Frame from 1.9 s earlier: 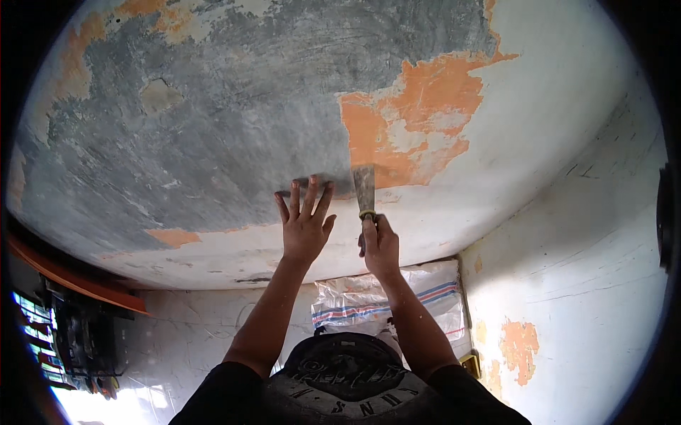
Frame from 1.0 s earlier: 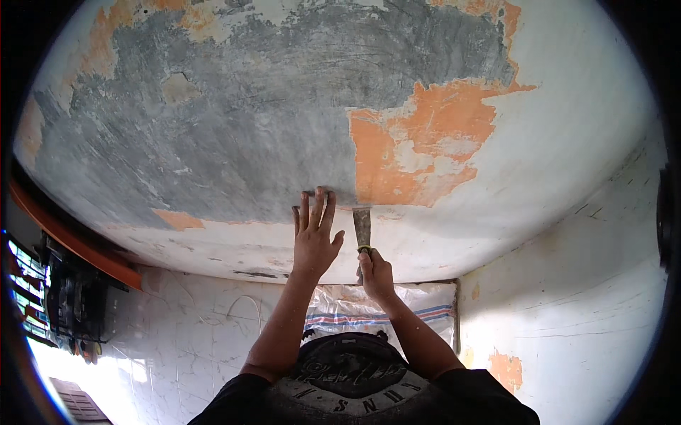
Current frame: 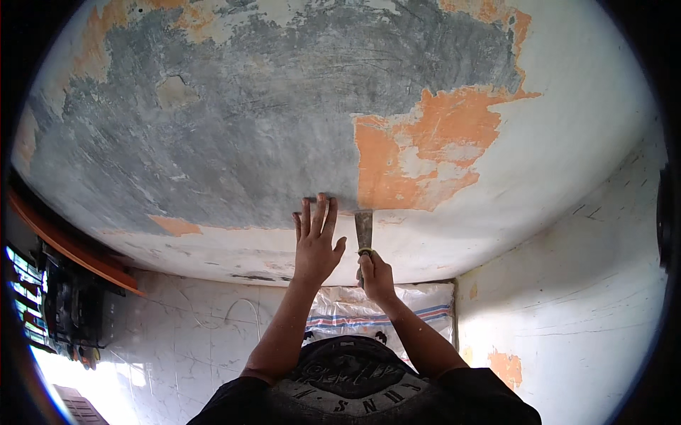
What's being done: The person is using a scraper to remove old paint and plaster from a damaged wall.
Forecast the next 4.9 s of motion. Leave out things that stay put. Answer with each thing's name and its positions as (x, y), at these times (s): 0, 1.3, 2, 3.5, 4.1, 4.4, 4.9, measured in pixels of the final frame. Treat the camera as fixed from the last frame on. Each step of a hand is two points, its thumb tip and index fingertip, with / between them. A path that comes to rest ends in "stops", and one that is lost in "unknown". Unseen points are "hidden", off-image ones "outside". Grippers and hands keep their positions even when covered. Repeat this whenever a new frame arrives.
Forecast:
metal scraper with yellow-black handle: (365, 243) (360, 227) (363, 221) (358, 243) (359, 237) (366, 218) (364, 211)
right hand: (362, 252)/(358, 258) (359, 240)/(352, 249) (361, 237)/(353, 245) (357, 252)/(350, 260) (358, 248)/(352, 257) (363, 234)/(356, 242) (362, 228)/(353, 237)

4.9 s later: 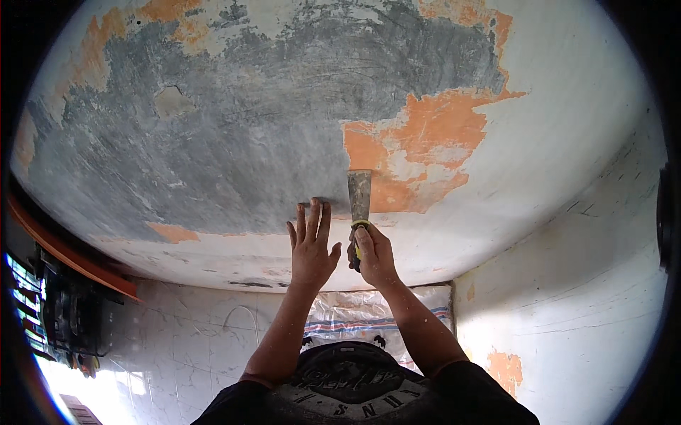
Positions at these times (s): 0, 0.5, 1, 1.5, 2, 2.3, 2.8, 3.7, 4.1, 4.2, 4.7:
metal scraper with yellow-black handle: (360, 215) (355, 234) (354, 234) (355, 248) (365, 214) (358, 235) (359, 245) (358, 246) (352, 225) (353, 235) (356, 248)
right hand: (358, 232)/(350, 241) (353, 246)/(346, 256) (353, 245)/(345, 255) (354, 257)/(348, 270) (361, 231)/(355, 241) (357, 244)/(351, 255) (357, 253)/(350, 264) (357, 258)/(352, 265) (352, 241)/(345, 247) (352, 248)/(345, 256) (355, 258)/(351, 269)

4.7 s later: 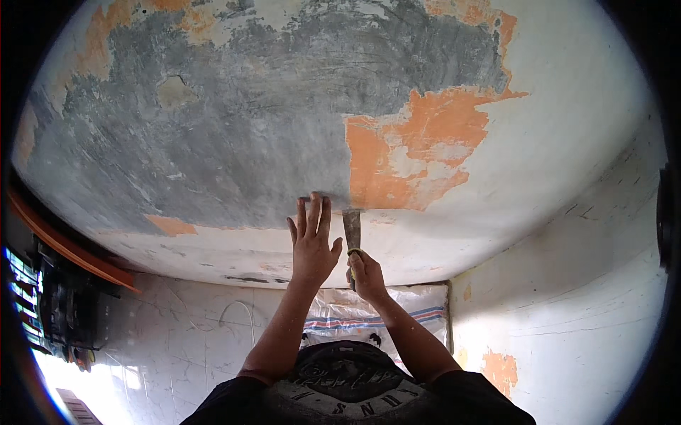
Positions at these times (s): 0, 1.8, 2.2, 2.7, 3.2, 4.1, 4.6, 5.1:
metal scraper with yellow-black handle: (353, 244) (355, 221) (352, 225) (352, 227) (351, 239) (352, 240) (354, 218) (352, 214)
left hand: (336, 240)/(327, 199) (322, 237)/(324, 201) unknown
right hand: (353, 254)/(348, 265) (352, 234)/(345, 244) (350, 238)/(343, 249) (351, 238)/(344, 248) (351, 247)/(344, 257) (351, 249)/(345, 258) (352, 233)/(345, 241) (351, 228)/(342, 236)

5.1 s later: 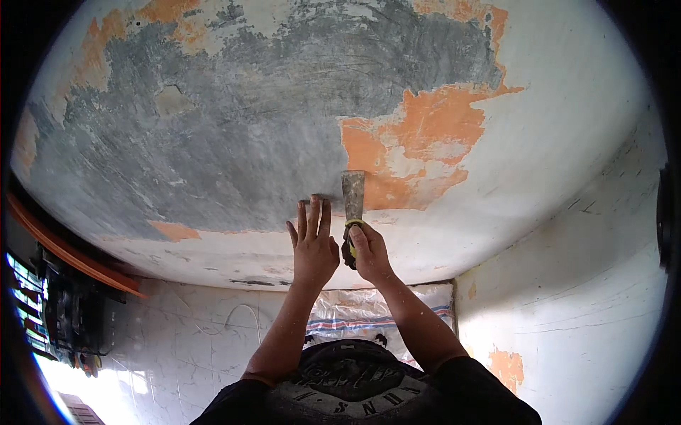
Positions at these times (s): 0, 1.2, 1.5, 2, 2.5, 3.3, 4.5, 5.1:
metal scraper with yellow-black handle: (353, 215) (356, 241) (356, 249) (353, 244) (355, 227) (357, 247) stops
right hand: (353, 229)/(344, 238) (355, 251)/(350, 262) (353, 257)/(349, 267) (351, 253)/(345, 262) (354, 240)/(347, 250) (355, 255)/(349, 266) stops

